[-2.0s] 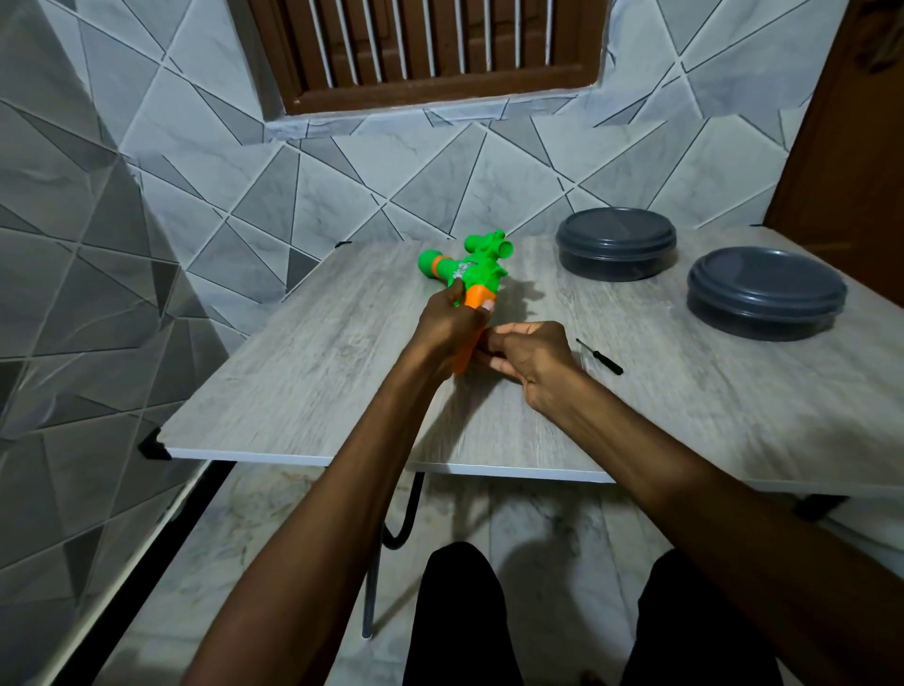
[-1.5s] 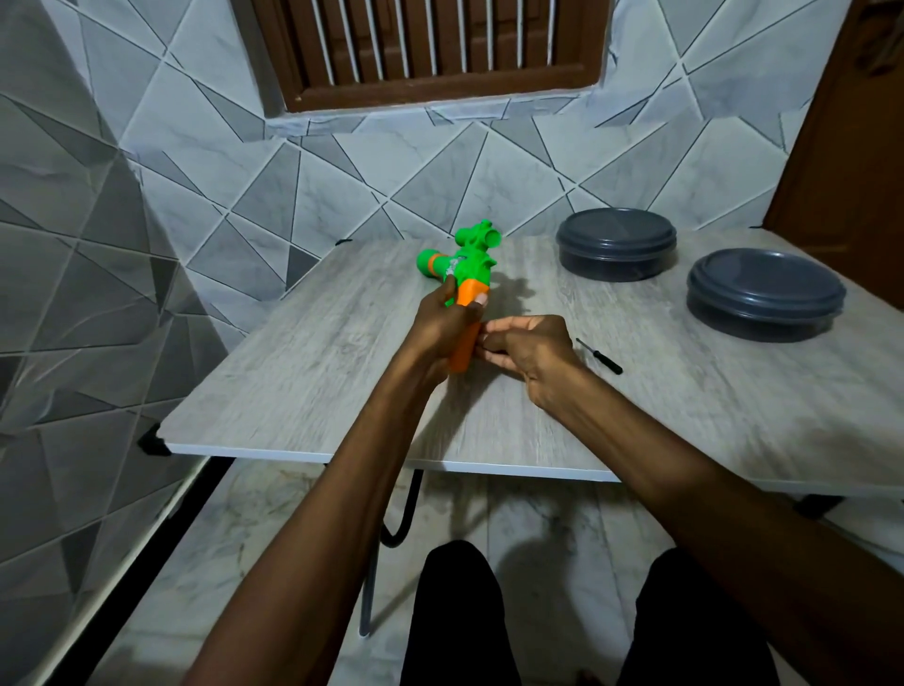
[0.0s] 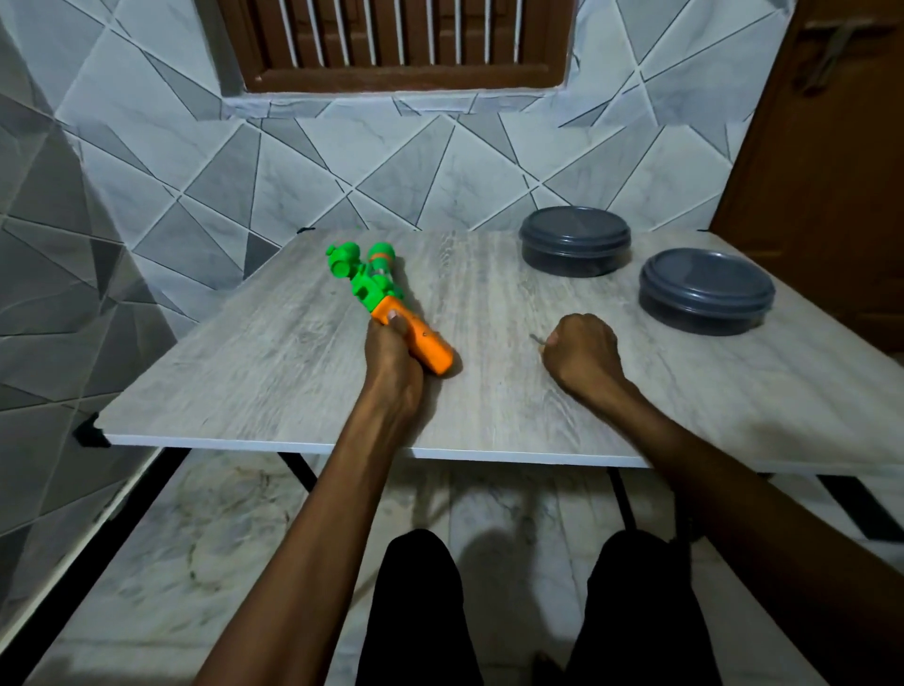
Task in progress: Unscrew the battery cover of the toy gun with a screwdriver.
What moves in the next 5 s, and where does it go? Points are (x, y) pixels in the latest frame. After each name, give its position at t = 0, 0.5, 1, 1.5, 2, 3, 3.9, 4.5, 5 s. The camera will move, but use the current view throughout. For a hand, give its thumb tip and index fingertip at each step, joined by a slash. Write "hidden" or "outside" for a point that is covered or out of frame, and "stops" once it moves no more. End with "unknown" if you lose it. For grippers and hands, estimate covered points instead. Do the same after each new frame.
green and orange toy gun: (381, 297) (368, 304) (365, 305) (367, 305) (368, 304) (370, 302) (401, 292) (462, 280) (456, 268)
small black-handled screwdriver: (545, 344) (445, 324) (411, 318) (418, 317) (417, 316) (433, 318) (550, 343) stops
orange battery cover: (431, 349) (422, 350) (419, 351) (423, 350) (423, 352) (424, 352) (453, 351) hidden hidden
left hand: (399, 312)/(409, 308) (380, 316)/(397, 314) (376, 317)/(390, 314) (377, 320)/(392, 318) (378, 319)/(390, 316) (382, 318)/(394, 315) (423, 314)/(419, 308) (482, 299)/(452, 281) (477, 282)/(446, 272)
right hand: (546, 344)/(557, 352) (440, 321)/(441, 322) (425, 308)/(417, 307) (437, 310)/(421, 308) (431, 312)/(413, 300) (453, 329)/(416, 302) (555, 346)/(545, 334) (467, 342)/(448, 322) (476, 354)/(457, 331)

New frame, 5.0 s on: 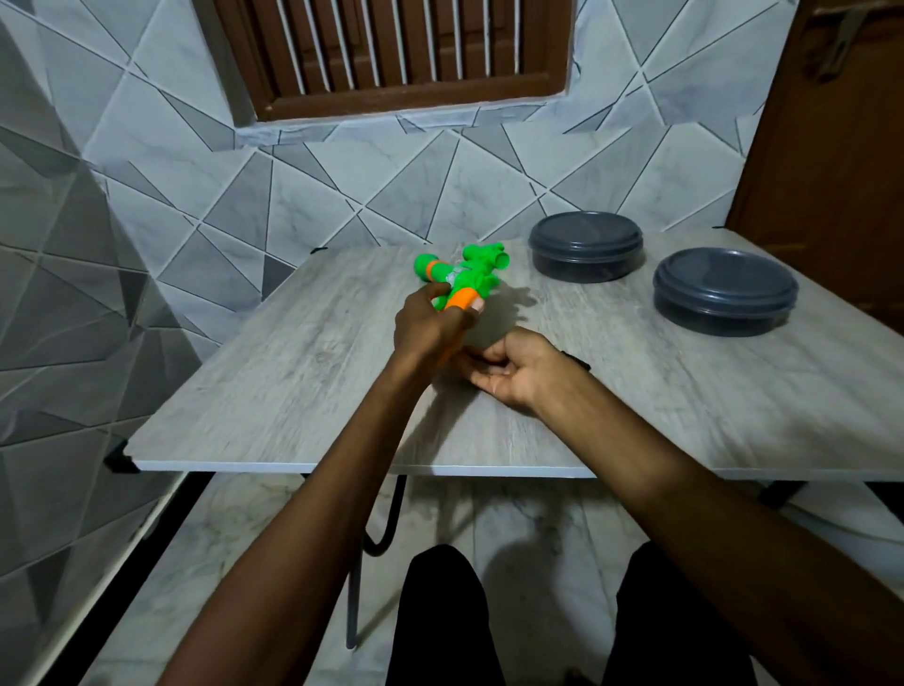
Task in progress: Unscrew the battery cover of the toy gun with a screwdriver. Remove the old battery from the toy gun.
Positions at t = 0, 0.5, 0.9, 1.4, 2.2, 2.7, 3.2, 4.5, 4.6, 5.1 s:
green and orange toy gun: (465, 283) (394, 315) (398, 331) (405, 336) (371, 333) (358, 338) (355, 337) (368, 334) stops
small black-handled screwdriver: (573, 359) (573, 359) (573, 359) (573, 359) (573, 359) (573, 359) (573, 359) (573, 359) (573, 359) (537, 355)
orange battery cover: hidden (447, 361) (461, 369) (470, 372) (426, 372) (412, 372) (340, 402) (303, 393) stops
left hand: (486, 296)/(455, 287) (415, 327)/(419, 334) (431, 344)/(436, 347) (447, 347)/(448, 350) (416, 349)/(410, 354) (399, 356)/(388, 377) (333, 396)/(325, 401) (378, 357)/(393, 367) (379, 356)/(393, 365) (395, 366)/(400, 364)
right hand: (489, 368)/(469, 345) (514, 352)/(514, 326) (565, 339)/(568, 341) (646, 355)/(655, 361) (425, 402)/(429, 367) (410, 400)/(413, 369) (410, 394)/(414, 360) (416, 404)/(423, 368) (423, 384)/(428, 362) (549, 356)/(558, 352)

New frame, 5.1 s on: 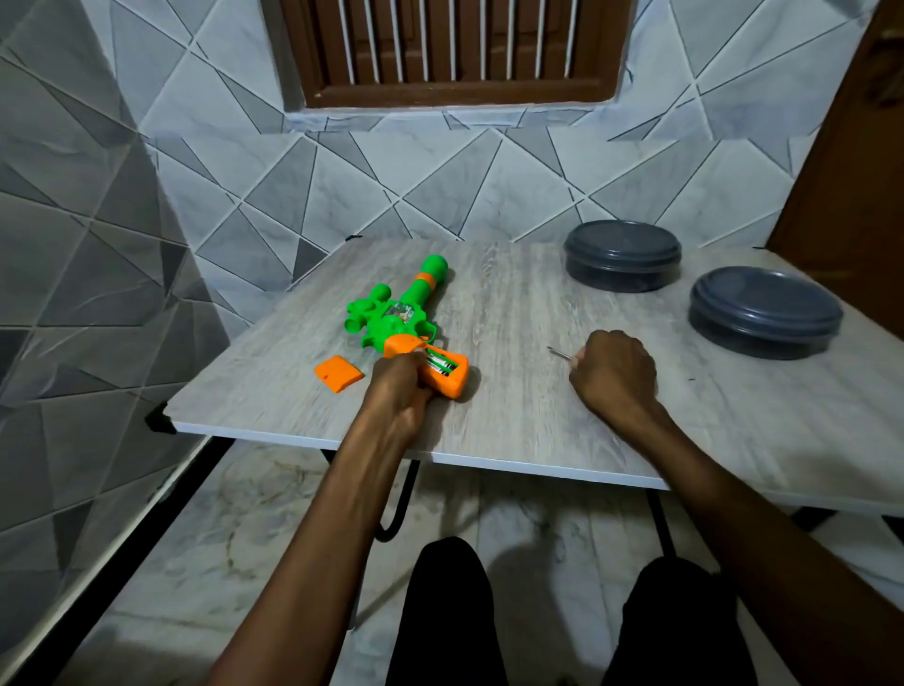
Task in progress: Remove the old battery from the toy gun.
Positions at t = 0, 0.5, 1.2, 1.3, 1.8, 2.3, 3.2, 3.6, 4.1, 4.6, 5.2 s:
small black-handled screwdriver: (568, 358) (459, 322) (439, 327) (438, 329) (435, 326) (424, 316) (402, 315) (405, 306) (412, 307) (403, 314) (426, 331)
left hand: (427, 355)/(433, 354) (420, 342)/(419, 346) (403, 337)/(422, 326) (406, 336)/(422, 325) (406, 335)/(424, 323) (403, 339)/(416, 329) (402, 340)/(416, 330) (400, 344)/(411, 332) (402, 346)/(413, 338) (406, 342)/(420, 337) (407, 342)/(422, 332)
right hand: (580, 361)/(588, 358) (460, 315)/(459, 318) (442, 312)/(440, 318) (444, 310)/(440, 315) (438, 311)/(436, 316) (430, 311)/(420, 299) (394, 303)/(383, 306) (410, 296)/(396, 296) (416, 293)/(406, 293) (399, 300)/(388, 302) (423, 328)/(424, 337)

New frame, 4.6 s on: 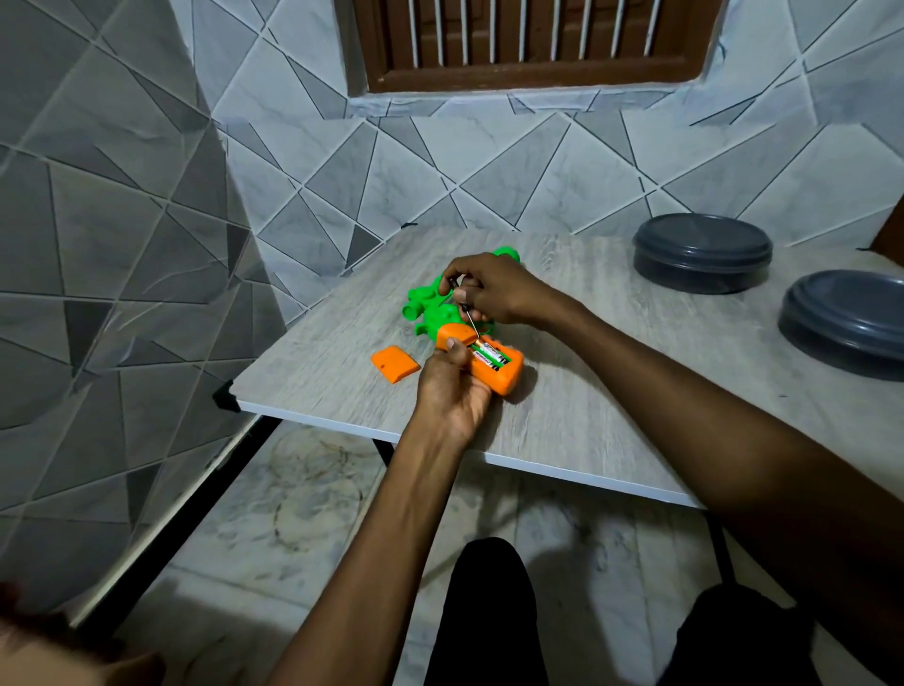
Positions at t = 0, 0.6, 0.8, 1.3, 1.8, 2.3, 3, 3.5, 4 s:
small black-handled screwdriver: (465, 307) (489, 326) (489, 322) (478, 322) (503, 310) (563, 316) (646, 325) (521, 305) (486, 298)
AA battery: (492, 351) (492, 350) (490, 352) (492, 347) (493, 346) (596, 337) (615, 337) stops
right hand: (461, 292)/(449, 293) (486, 323)/(485, 332) (481, 329)/(481, 329) (473, 316)/(487, 331) (487, 340)/(484, 324) (589, 319)/(600, 330) (629, 285)/(615, 290) (496, 275)/(487, 273) (474, 296)/(476, 279)

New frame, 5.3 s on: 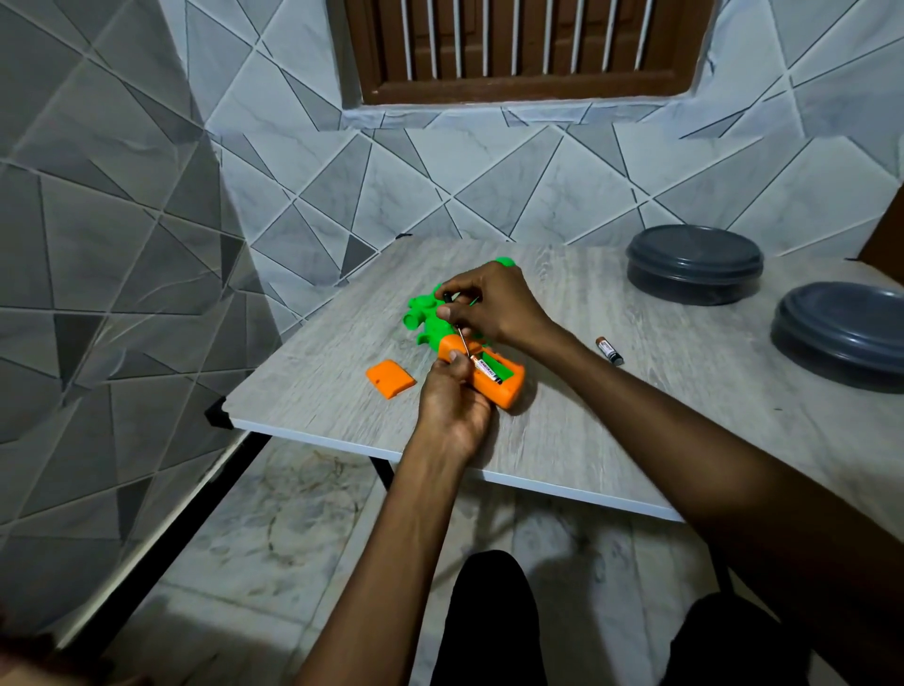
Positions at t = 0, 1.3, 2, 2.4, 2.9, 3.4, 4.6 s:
green and orange toy gun: (455, 325) (456, 323) (460, 322) (458, 322) (458, 309) (492, 271) (453, 324)
small black-handled screwdriver: (458, 324) (493, 328) hidden hidden (533, 375) (540, 391) hidden
AA battery: (486, 369) (492, 370) (628, 334) (638, 355) stops
left hand: (466, 349)/(476, 330) (468, 347)/(483, 331) (469, 351)/(480, 341) (468, 352)/(481, 342) (472, 340)/(465, 326) (524, 298)/(497, 280) (471, 358)/(472, 351)
right hand: (443, 310)/(441, 294) (469, 349)/(480, 343) (619, 310)/(615, 317) (615, 339)/(638, 350) (533, 347)/(523, 375) (525, 324)/(512, 334) (659, 337)/(671, 340)

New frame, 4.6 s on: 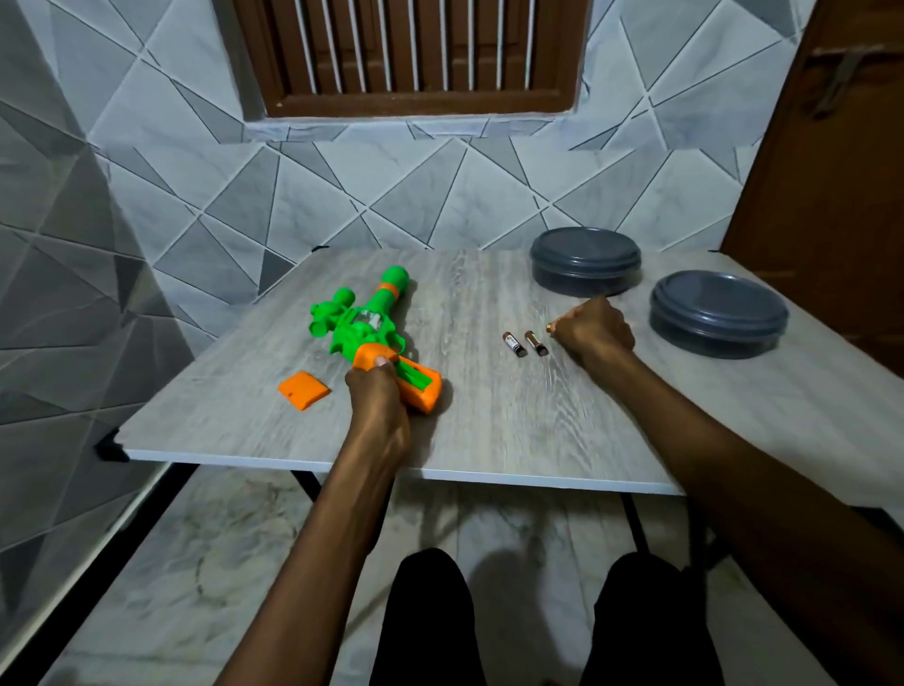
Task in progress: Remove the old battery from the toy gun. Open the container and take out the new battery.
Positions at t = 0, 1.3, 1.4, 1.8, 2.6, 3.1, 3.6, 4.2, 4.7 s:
small black-handled screwdriver: hidden hidden hidden hidden (577, 380) (603, 396) stops
round grey lidded container: (718, 313) (718, 313) (718, 313) (718, 313) (718, 313) (716, 309) (707, 291) (572, 335) (525, 333)
left hand: (383, 361)/(386, 355) (374, 372)/(379, 366) (365, 371)/(369, 374) (382, 365)/(390, 359) (549, 403)/(528, 375) (637, 311)/(632, 318) (661, 261)/(659, 270) (550, 281)/(553, 273) (487, 288)/(489, 275)
right hand: (554, 327)/(565, 329) (401, 400)/(407, 371) (398, 402)/(406, 375) (430, 382)/(454, 365) (578, 379)/(577, 370) (750, 294)/(785, 282) (762, 284)/(761, 293) (600, 313)/(612, 275) (531, 311)/(576, 294)

